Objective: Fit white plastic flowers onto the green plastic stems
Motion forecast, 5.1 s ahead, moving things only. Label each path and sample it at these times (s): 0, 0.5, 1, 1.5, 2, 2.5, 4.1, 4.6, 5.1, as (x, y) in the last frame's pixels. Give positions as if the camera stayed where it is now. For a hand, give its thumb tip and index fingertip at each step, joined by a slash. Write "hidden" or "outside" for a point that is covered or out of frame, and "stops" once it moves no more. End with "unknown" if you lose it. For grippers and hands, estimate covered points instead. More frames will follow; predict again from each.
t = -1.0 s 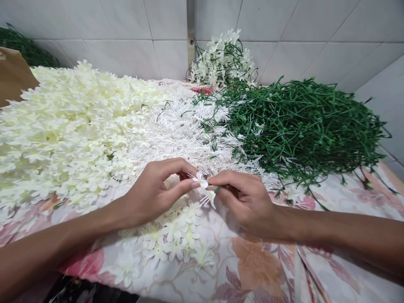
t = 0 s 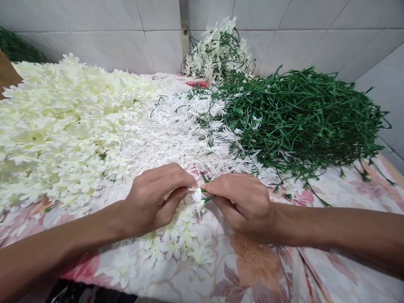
green stem with white flowers: (201, 197) (202, 201) (201, 200) (207, 186) (220, 172) (214, 184) (217, 32) hidden hidden
left hand: (187, 185)/(198, 192) (187, 189)/(198, 196) (189, 189)/(200, 196) (192, 178)/(196, 179) (190, 180)/(194, 171) (192, 179)/(197, 184) unknown
right hand: (216, 189)/(204, 198) (218, 191)/(203, 203) (218, 193)/(206, 205) (216, 183)/(207, 188) (214, 174)/(214, 190) (215, 185)/(216, 198) (218, 37)/(222, 31) (228, 36)/(230, 29) (245, 90)/(246, 90)

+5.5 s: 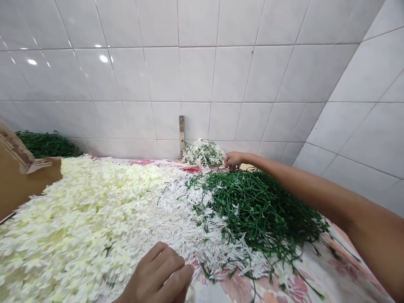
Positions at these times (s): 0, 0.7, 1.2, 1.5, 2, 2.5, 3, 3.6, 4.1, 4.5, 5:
forked green plastic stem: hidden (233, 157) (244, 158) (221, 208) (219, 227) (216, 240) (215, 230) (205, 256) (224, 256) (221, 259) (219, 260)
thin curved green plastic stem: hidden hidden hidden hidden hidden (204, 257) (187, 232) (169, 213) stops
left hand: (183, 271)/(194, 273) (172, 252)/(179, 258) (171, 237)/(173, 238) (180, 248)/(181, 251) (189, 264)/(193, 250) outside/(207, 277) (180, 248)/(177, 256) (168, 277)/(173, 286) (192, 285)/(187, 278) (183, 269)/(189, 261) (179, 270)/(179, 271)
right hand: (223, 168)/(224, 167) (228, 146)/(227, 153) (244, 164)/(239, 164) (216, 205)/(227, 211) (203, 239)/(223, 236) (203, 237)/(216, 248) (206, 227)/(220, 237) (204, 258)/(212, 277) (226, 260)/(224, 271) (220, 263)/(221, 277) (219, 264)/(222, 278)

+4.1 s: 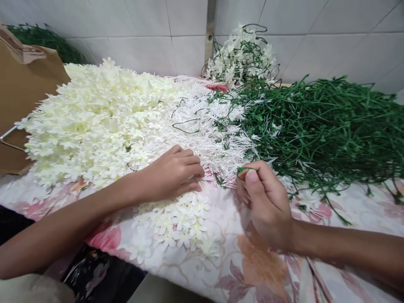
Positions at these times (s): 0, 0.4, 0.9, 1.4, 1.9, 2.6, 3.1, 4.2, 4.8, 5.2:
forked green plastic stem: (246, 169) (241, 171) (238, 171) (236, 174) (232, 176) (227, 183) (237, 188) (250, 210) (244, 210) (240, 210)
white plastic flower: hidden hidden hidden hidden hidden (192, 178) (190, 159) (217, 198) (215, 190) (217, 189)
left hand: (202, 185)/(198, 180) (195, 172)/(202, 168) (191, 171)/(191, 173) (196, 185)/(192, 187) (192, 184)/(189, 187) (196, 179)/(193, 182) (186, 163)/(194, 164) (218, 196)/(212, 204) (213, 190)/(210, 199) (217, 202)/(221, 182)
right hand: (247, 172)/(240, 181) (240, 173)/(236, 185) (238, 174)/(236, 185) (234, 176)/(235, 187) (229, 177)/(234, 190) (229, 178)/(228, 191) (224, 201)/(232, 197) (219, 209)/(226, 193) (221, 197)/(222, 199) (219, 196)/(220, 199)

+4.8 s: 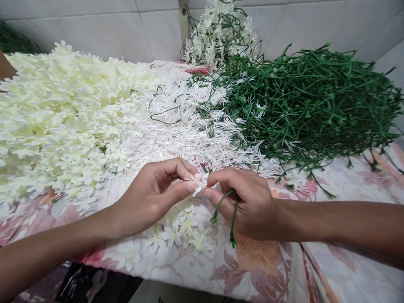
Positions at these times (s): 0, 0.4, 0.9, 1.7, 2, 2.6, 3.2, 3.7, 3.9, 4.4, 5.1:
forked green plastic stem: (232, 200) (227, 200) (226, 207) (228, 202) (229, 203) (229, 187) (218, 190) (216, 191) (215, 192) (215, 190) (213, 179)
white plastic flower: (199, 183) (202, 182) (200, 190) (203, 182) (200, 185) (200, 176) (192, 160) (193, 172) (196, 173) (197, 174) (196, 168)
left hand: (198, 184)/(195, 194) (202, 196)/(205, 173) (203, 195)/(204, 186) (197, 188)/(196, 193) (207, 206)/(211, 169) (194, 176)/(192, 180) (193, 164)/(191, 167) (188, 172)/(192, 174) (189, 173)/(191, 175) (190, 174)/(191, 177) (193, 170)/(189, 172)
right hand: (206, 189)/(208, 191) (206, 189)/(206, 192) (208, 196)/(209, 201) (209, 191)/(211, 198) (210, 193)/(210, 198) (202, 199)/(207, 170) (202, 192)/(227, 202) (204, 182)/(210, 193) (201, 184)/(217, 198) (206, 181)/(220, 195) (207, 175)/(204, 181)

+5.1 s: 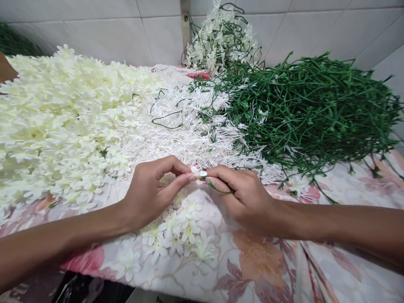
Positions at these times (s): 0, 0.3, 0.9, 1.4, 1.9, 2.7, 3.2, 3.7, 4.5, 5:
forked green plastic stem: (216, 185) (216, 187) (214, 186) (218, 186) (217, 184) (218, 184) (218, 184) (218, 185) (218, 184) (252, 169)
white plastic flower: (199, 173) (198, 176) (199, 176) (198, 176) (199, 176) (198, 176) (200, 175) (201, 177) (199, 175) (226, 162)
left hand: (196, 176)/(191, 178) (193, 176)/(192, 179) (190, 177)/(192, 180) (191, 176)/(193, 178) (191, 177)/(194, 179) (191, 176)/(193, 179) (191, 176)/(195, 178) (193, 177)/(197, 181) (192, 172)/(193, 173) (172, 172)/(178, 175)
right hand: (209, 181)/(207, 187) (208, 183)/(208, 190) (206, 186)/(212, 198) (208, 183)/(210, 192) (209, 180)/(207, 186) (214, 184)/(211, 192) (215, 185)/(213, 191) (215, 183)/(222, 196) (211, 176)/(211, 182) (232, 166)/(232, 179)

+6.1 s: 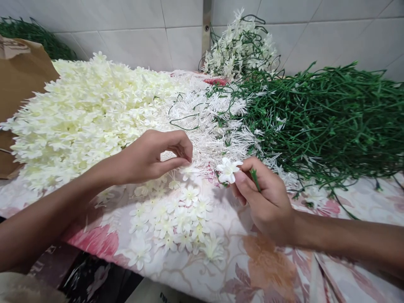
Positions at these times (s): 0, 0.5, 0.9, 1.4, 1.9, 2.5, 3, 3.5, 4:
forked green plastic stem: (252, 175) (253, 183) (250, 180) (250, 184) (249, 184) (248, 187) (248, 192) (240, 214) (236, 213)
white plastic flower: (228, 170) (261, 173) (259, 173) (259, 174) (258, 174) (257, 175) (260, 194) (222, 209) (217, 206)
white plastic flower: hidden hidden hidden hidden hidden (202, 186) (207, 180) (215, 187) (216, 189)
left hand: (188, 161)/(189, 162) (198, 165)/(198, 165) (190, 156)/(193, 158) (194, 178)/(197, 183) (199, 185)/(202, 195) (202, 184)/(205, 188) (209, 174)/(203, 167) (214, 184)/(206, 177) (213, 188)/(212, 185)
right hand: (235, 172)/(239, 185) (219, 183)/(243, 191) (226, 178)/(242, 186) (223, 180)/(242, 189) (224, 182)/(241, 187) (222, 185)/(240, 188) (218, 191)/(242, 198) (225, 194)/(220, 201) (229, 192)/(219, 198)

